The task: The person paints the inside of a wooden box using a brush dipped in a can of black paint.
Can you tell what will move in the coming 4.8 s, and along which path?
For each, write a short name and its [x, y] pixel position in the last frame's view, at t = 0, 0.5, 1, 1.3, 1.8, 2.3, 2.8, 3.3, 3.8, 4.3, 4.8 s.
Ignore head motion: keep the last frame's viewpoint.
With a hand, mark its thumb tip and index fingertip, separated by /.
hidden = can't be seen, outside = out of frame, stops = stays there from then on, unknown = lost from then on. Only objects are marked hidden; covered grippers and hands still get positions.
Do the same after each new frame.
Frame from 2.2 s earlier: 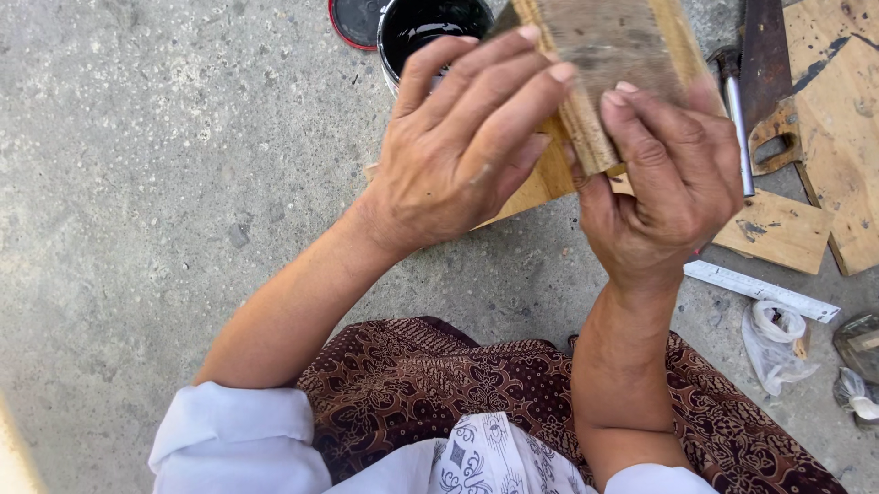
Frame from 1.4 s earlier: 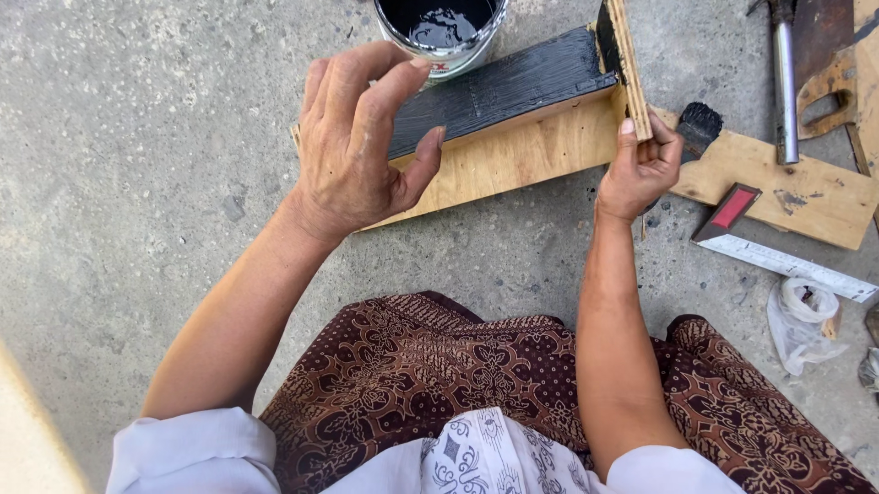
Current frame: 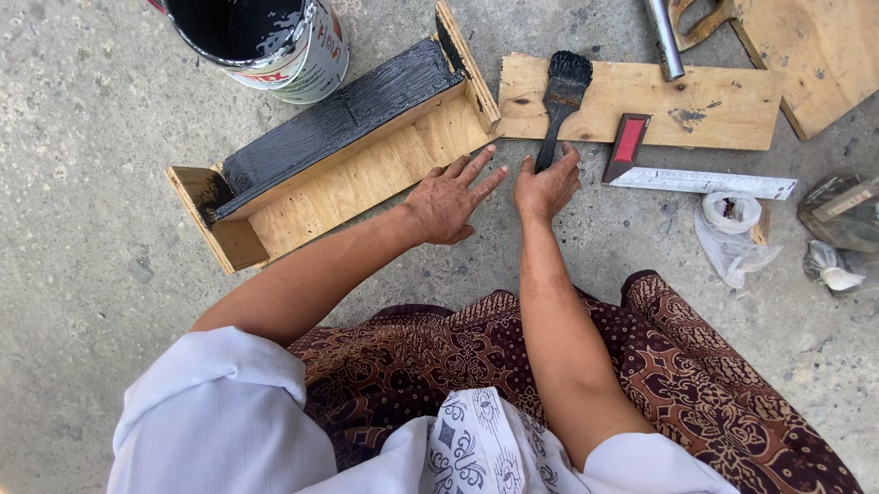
plywood box, partly painted black: [343, 148] [345, 146] [356, 144] [359, 147] [357, 148] [355, 148] [352, 146] [354, 144] [366, 144] [363, 148] [371, 148]
paintbrush with dark, red-tipped handle: [562, 102] [566, 94] [575, 69] [478, 140] [492, 129] [489, 134] [499, 120] [481, 133] [408, 178] [401, 204] [389, 217]
left hand: [468, 235]/[504, 170] [409, 235]/[423, 186] [368, 243]/[352, 224] [363, 256]/[352, 237] [364, 269]/[368, 220] [361, 270]/[365, 227] [362, 273]/[365, 236] [363, 273]/[367, 239] [355, 278]/[364, 221] [353, 277]/[354, 247] [351, 268]/[343, 249]
right hand: [527, 159]/[569, 144] [538, 145]/[564, 142] [565, 122]/[562, 112] [481, 184]/[490, 175] [491, 177]/[481, 184] [496, 172]/[484, 184] [497, 173]/[486, 186] [489, 176]/[503, 169] [434, 211]/[429, 189] [435, 230]/[428, 212] [419, 239]/[414, 225]

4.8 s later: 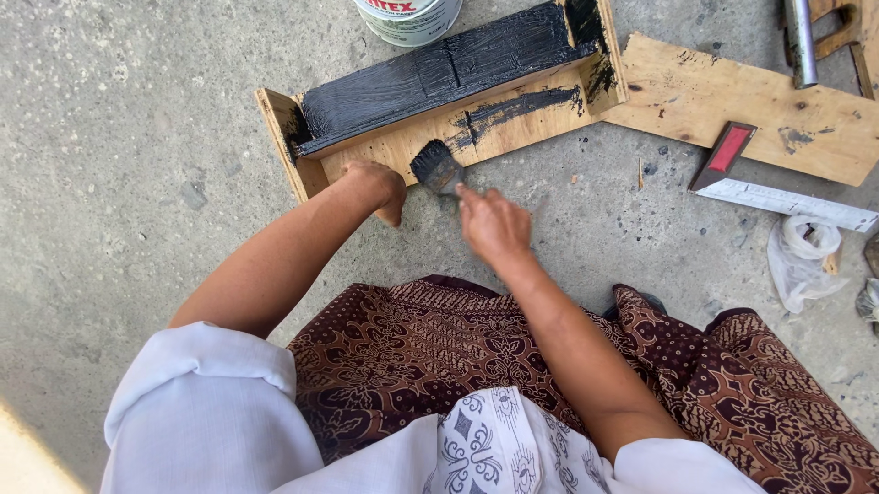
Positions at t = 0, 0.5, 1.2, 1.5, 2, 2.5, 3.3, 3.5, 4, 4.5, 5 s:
plywood box, partly painted black: [446, 99] [439, 100] [439, 99] [441, 101] [433, 98] [436, 97] [437, 99] [444, 103] [439, 118] stops
paintbrush with dark, red-tipped handle: [446, 177] [455, 183] [539, 125] [557, 126] [562, 137] [501, 130] [590, 86] [540, 6] outside outside outside
left hand: [398, 224]/[389, 203] [401, 228]/[396, 200] [395, 230]/[410, 169] [397, 231]/[412, 171] [393, 233]/[407, 173] [392, 236]/[410, 172] [398, 232]/[410, 173] [414, 232]/[413, 181] [441, 245]/[430, 203] [440, 251]/[419, 210] [439, 258]/[420, 210]
right hand: [472, 206]/[468, 190] [490, 201]/[483, 187] [535, 137]/[547, 131] [531, 147]/[538, 130] [563, 139]/[565, 132] [501, 142]/[502, 135] [592, 80]/[603, 76] [541, 12]/[558, 5] outside outside outside

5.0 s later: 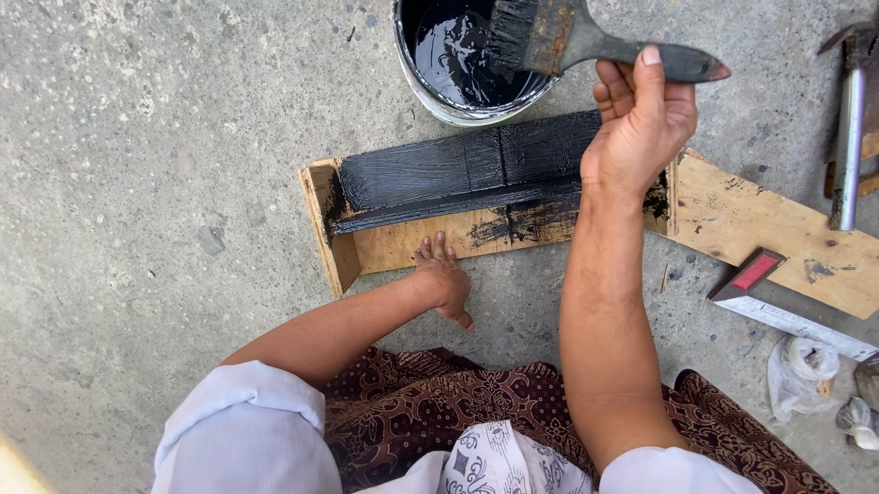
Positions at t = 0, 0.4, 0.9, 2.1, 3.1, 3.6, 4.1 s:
plywood box, partly painted black: [492, 195] [493, 195] [499, 192] [499, 180] [498, 177] [496, 176] [492, 179]
paintbrush with dark, red-tipped handle: [591, 44] [563, 59] [588, 96] [546, 238] [597, 229] [593, 226] [586, 234]
left hand: [472, 330]/[453, 273] [470, 331]/[456, 262] [467, 325]/[462, 248] [438, 314]/[463, 239] [433, 316]/[462, 239] [431, 315]/[460, 238] [430, 318]/[455, 241]
right hand: [645, 56]/[642, 53] [617, 94]/[599, 95] [622, 128]/[598, 135] [568, 265]/[567, 248] [617, 252]/[614, 236] [617, 249]/[610, 230] [595, 259]/[594, 242]

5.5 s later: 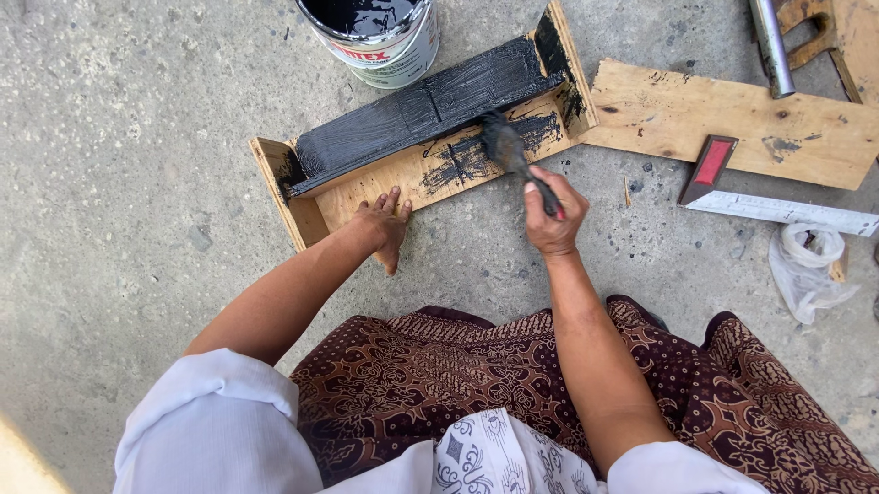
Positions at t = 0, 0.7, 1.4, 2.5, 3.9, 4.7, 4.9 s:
paintbrush with dark, red-tipped handle: [518, 159] [552, 142] [551, 134] [549, 134] [540, 139] [453, 175] [529, 139]
right hand: [534, 180]/[534, 166] [538, 177]/[547, 162] [558, 154]/[559, 138] [546, 164]/[552, 146] [537, 149]/[539, 136] [457, 208]/[449, 193] [530, 154]/[529, 145]

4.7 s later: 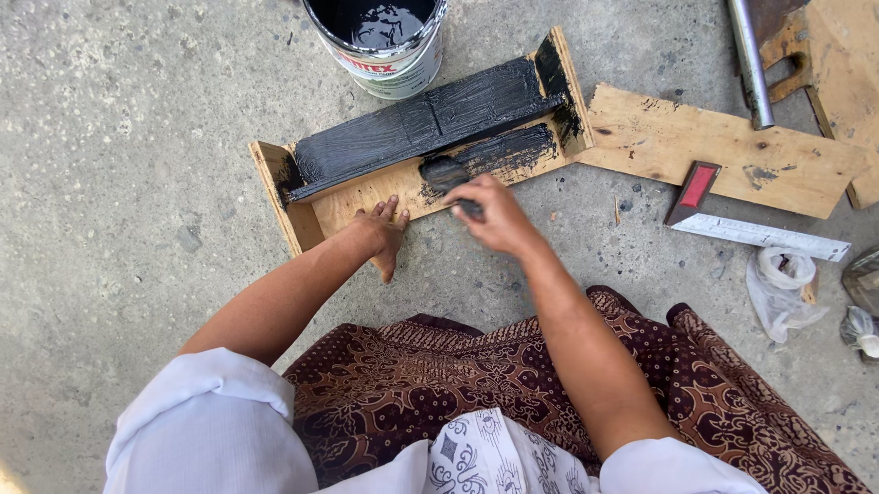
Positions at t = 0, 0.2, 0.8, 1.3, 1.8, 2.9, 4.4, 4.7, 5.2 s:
plywood box, partly painted black: [426, 144] [428, 142] [433, 139] [435, 138] [434, 138] [432, 143] [434, 136] [433, 136] [445, 147]
paintbrush with dark, red-tipped handle: [453, 187] [529, 155] [530, 158] [432, 184] [445, 178] [557, 153] [395, 193] [492, 144] [404, 188]
left hand: [384, 285]/[406, 212] [386, 285]/[407, 212] [386, 284]/[412, 210] [392, 285]/[415, 211] [390, 283]/[414, 209] [435, 247]/[454, 216] [325, 230]/[321, 236] [350, 224]/[338, 221] [343, 219]/[338, 218]
right hand: [456, 219]/[448, 204] [530, 170]/[529, 161] [532, 170]/[534, 158] [438, 193]/[438, 180] [475, 178]/[468, 169] [548, 173]/[549, 162] [399, 194]/[399, 185] [480, 145]/[479, 142] [404, 196]/[402, 186]

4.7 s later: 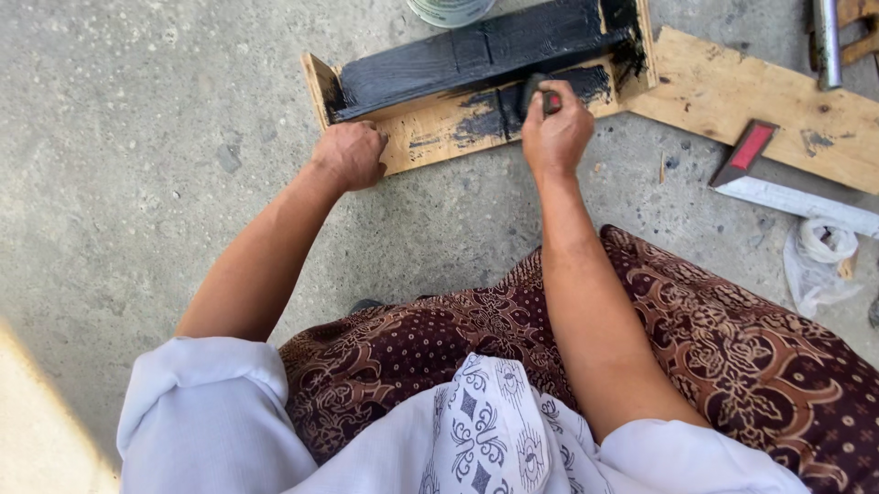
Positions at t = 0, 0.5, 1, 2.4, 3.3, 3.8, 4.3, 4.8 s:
plywood box, partly painted black: [481, 80] [493, 93] [480, 83] [497, 81] stops
paintbrush with dark, red-tipped handle: [540, 99] [440, 133] [395, 126] [406, 158] [397, 133] [552, 15] outside outside
left hand: [376, 165]/[363, 159] [370, 157]/[363, 157] [365, 153]/[352, 155] [353, 183]/[336, 132] [351, 179]/[338, 140] [397, 97]/[375, 61] outside outside
right hand: [527, 99]/[526, 95] [439, 141]/[437, 130] [395, 129]/[394, 121] [409, 155]/[408, 153] [399, 131]/[399, 128] [617, 16]/[602, 1] outside outside

